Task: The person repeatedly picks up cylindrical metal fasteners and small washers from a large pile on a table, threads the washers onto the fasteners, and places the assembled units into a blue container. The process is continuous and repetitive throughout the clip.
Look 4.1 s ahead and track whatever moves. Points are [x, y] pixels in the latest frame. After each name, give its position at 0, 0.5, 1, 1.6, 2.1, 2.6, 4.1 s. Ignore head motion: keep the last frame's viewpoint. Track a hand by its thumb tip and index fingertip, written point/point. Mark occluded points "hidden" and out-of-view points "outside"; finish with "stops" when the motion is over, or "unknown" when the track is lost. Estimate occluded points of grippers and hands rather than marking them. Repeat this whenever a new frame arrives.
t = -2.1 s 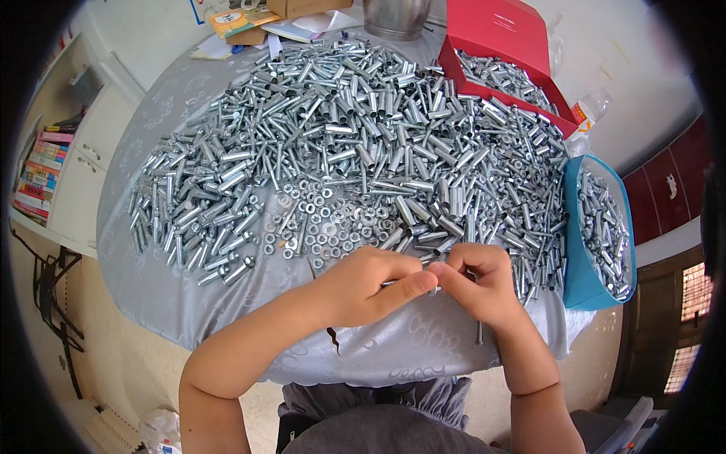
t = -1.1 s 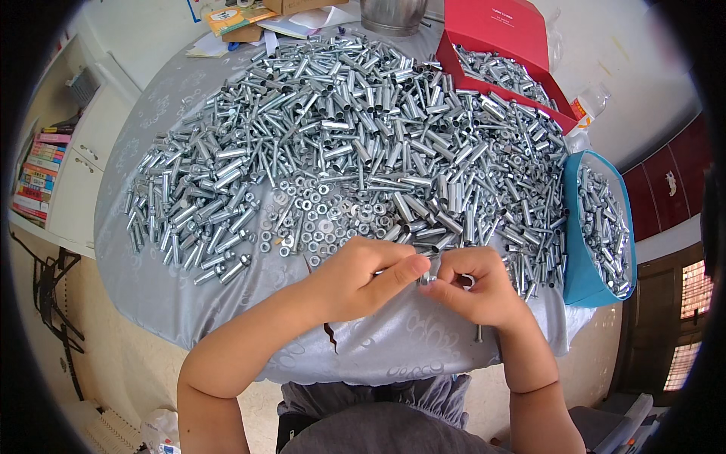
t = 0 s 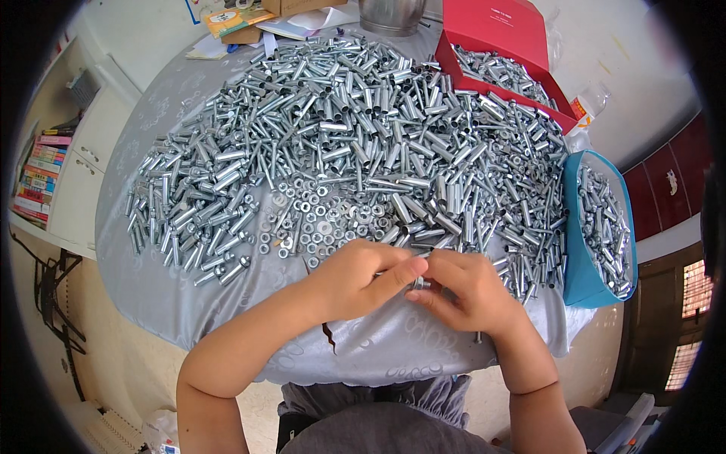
assembled steel sleeve anchor: [399, 277] [348, 207] [272, 188] [191, 168] stops
steel anchor bolt: hidden hidden hidden [389, 187] [383, 196] [372, 197] [414, 222]
left hand: [422, 266]/[387, 283] [344, 171]/[340, 229] [217, 124]/[236, 126] [369, 207]/[378, 183] [375, 211]/[379, 197] [377, 205]/[379, 190] [400, 231]/[407, 216]
right hand: [413, 297]/[419, 278] [436, 270]/[439, 261] [441, 243]/[446, 245] [441, 233]/[450, 201] [441, 233]/[445, 193] [450, 232]/[451, 213] [445, 241]/[453, 223]

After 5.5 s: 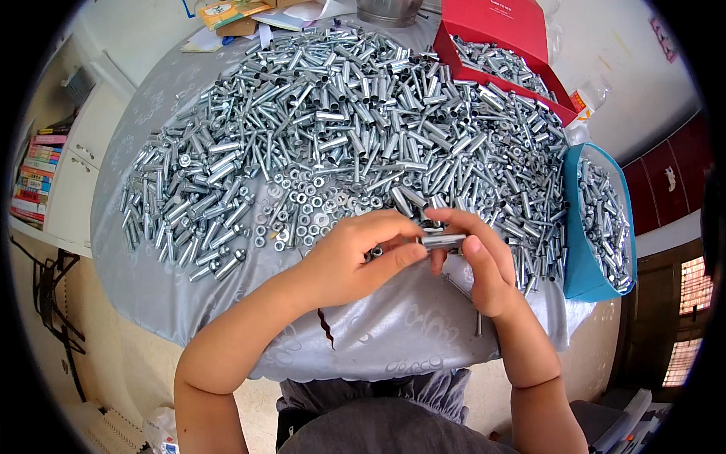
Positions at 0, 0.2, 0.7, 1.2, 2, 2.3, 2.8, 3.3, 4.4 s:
steel anchor bolt: [427, 241] [423, 232] [407, 232] [397, 235] [374, 208] [375, 207] [373, 204] [384, 220] [398, 247]
steel anchor sleeve: [442, 241] [431, 233] [404, 231] [389, 235] [367, 208] [368, 206] [366, 206] [376, 220] [388, 244]
small steel washer: hidden hidden hidden hidden hidden hidden [490, 164] [467, 228] [423, 254]
left hand: [417, 257]/[414, 244] [410, 239]/[409, 235] [410, 242]/[407, 239] [415, 248]/[416, 235] [393, 211]/[389, 202] [393, 209]/[389, 205] [391, 208]/[386, 202] [402, 223]/[403, 221] [411, 252]/[415, 250]
right hand: [455, 242]/[432, 219] [452, 241]/[450, 228] [439, 249]/[435, 232] [466, 229]/[471, 201] [503, 189]/[502, 175] [503, 184]/[503, 174] [498, 174]/[496, 167] [468, 221]/[466, 216] [428, 262]/[438, 247]

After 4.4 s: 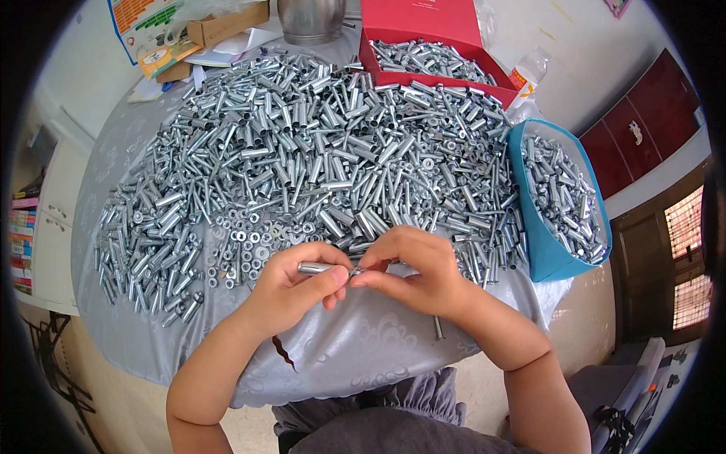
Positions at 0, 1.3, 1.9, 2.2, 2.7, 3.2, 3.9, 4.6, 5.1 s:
steel anchor bolt: [329, 269] [328, 278] [303, 256] [283, 242] [284, 242] [295, 248] [302, 251] [328, 270] [331, 273]
steel anchor sleeve: [320, 268] [321, 277] [296, 256] [277, 243] [277, 243] [286, 249] [294, 253] [317, 269] [322, 272]
small steel washer: hidden hidden hidden hidden hidden hidden [487, 174] [361, 270] [359, 275]
left hand: [341, 272]/[349, 269] [347, 284]/[351, 285] [322, 253]/[326, 260] [299, 235]/[305, 242] [302, 236]/[306, 244] [318, 246]/[321, 250] [326, 250]/[326, 253] [348, 273]/[345, 273] [353, 279]/[353, 276]
right hand: [361, 279]/[367, 263] [357, 291]/[353, 264] [356, 285]/[348, 245] [379, 237]/[381, 200] [464, 178]/[467, 164] [495, 181]/[497, 177] [488, 176]/[492, 178] [375, 278]/[368, 268] [367, 282]/[363, 272]

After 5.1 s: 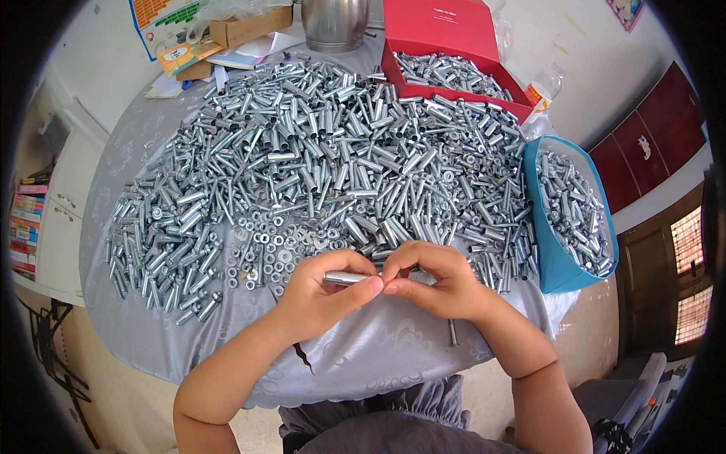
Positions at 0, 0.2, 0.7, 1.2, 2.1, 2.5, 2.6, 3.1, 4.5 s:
steel anchor bolt: [355, 278] [351, 271] [354, 269] [352, 271] [317, 243] [320, 245] [324, 245] [328, 254] [348, 271]
steel anchor sleeve: [346, 277] [342, 271] [346, 269] [343, 272] [311, 245] [313, 246] [317, 247] [321, 255] [342, 271]
steel hex nut: hidden hidden hidden hidden hidden hidden [344, 282] [361, 279] [376, 269]
left hand: [377, 284]/[375, 281] [374, 274]/[373, 276] [374, 272]/[376, 267] [371, 272]/[376, 271] [336, 235]/[342, 238] [340, 237]/[346, 237] [343, 239]/[348, 239] [350, 250]/[353, 250] [363, 258]/[372, 281]
right hand: [390, 287]/[387, 277] [389, 279]/[391, 266] [387, 275]/[390, 260] [391, 273]/[390, 256] [369, 289]/[341, 276] [372, 290]/[351, 279] [373, 294]/[353, 283] [370, 288]/[364, 269] [380, 280]/[382, 257]

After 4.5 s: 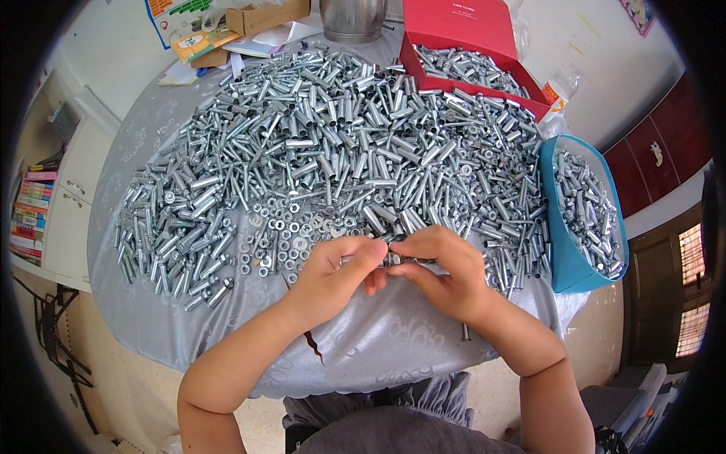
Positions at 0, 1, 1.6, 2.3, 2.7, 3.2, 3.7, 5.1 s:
steel anchor bolt: [365, 260] [370, 266] [376, 273] [373, 266] [377, 272] [378, 268] [378, 274] [382, 286]
steel anchor sleeve: [358, 260] [363, 266] [368, 272] [365, 266] [369, 271] [370, 268] [370, 273] [375, 287]
steel hex nut: [394, 259] [398, 267] [402, 275] [397, 266] [402, 274] [402, 269] [402, 275] [406, 286]
left hand: [381, 247]/[388, 271] [384, 254]/[374, 284] [393, 264]/[388, 282] [387, 258]/[385, 277] [393, 266]/[387, 282] [391, 260]/[382, 283] [395, 268]/[387, 281] [396, 286]/[376, 289]
right hand: [397, 271]/[401, 247] [401, 274]/[408, 270] [397, 285]/[405, 272] [396, 282]/[400, 257] [399, 286]/[400, 263] [401, 285]/[399, 261] [400, 285]/[402, 266] [392, 308]/[407, 287]

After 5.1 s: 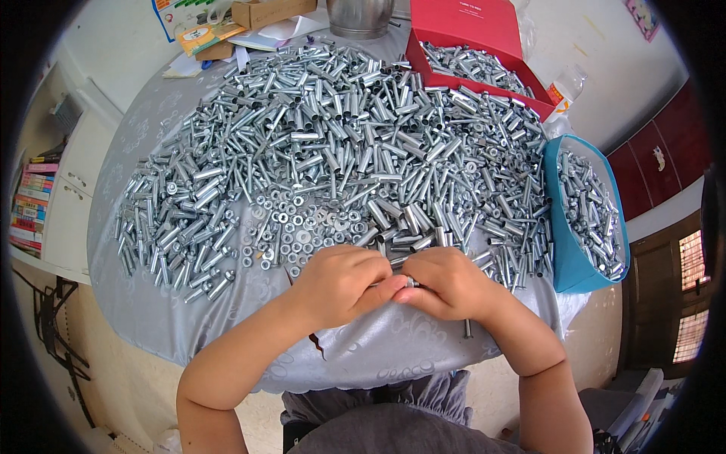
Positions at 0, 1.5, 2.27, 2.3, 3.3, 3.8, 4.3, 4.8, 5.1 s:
steel anchor bolt: [386, 281] [155, 161] hidden hidden hidden hidden hidden hidden hidden
steel anchor sleeve: [379, 281] [157, 164] hidden hidden hidden hidden hidden hidden hidden
steel anchor bolt: hidden hidden [332, 201] [337, 206] [379, 209] [386, 220] [397, 256] [388, 249] [390, 249]
steel anchor sleeve: hidden hidden [408, 244] [408, 243] [430, 221] [420, 228] [410, 255] [388, 249] [399, 250]
left hand: [400, 281]/[380, 284] [141, 155]/[161, 153] [338, 205]/[331, 196] [343, 210]/[336, 201] [350, 202]/[356, 202] [364, 219]/[372, 214] [390, 263]/[391, 245] [390, 249]/[385, 262] [376, 236]/[371, 264]
right hand: [395, 303]/[411, 283] [418, 253]/[417, 249] [413, 253]/[409, 239] [411, 255]/[406, 239] [433, 233]/[439, 215] [422, 241]/[424, 222] [415, 267]/[414, 249] [412, 256]/[410, 245] [419, 253]/[422, 240]

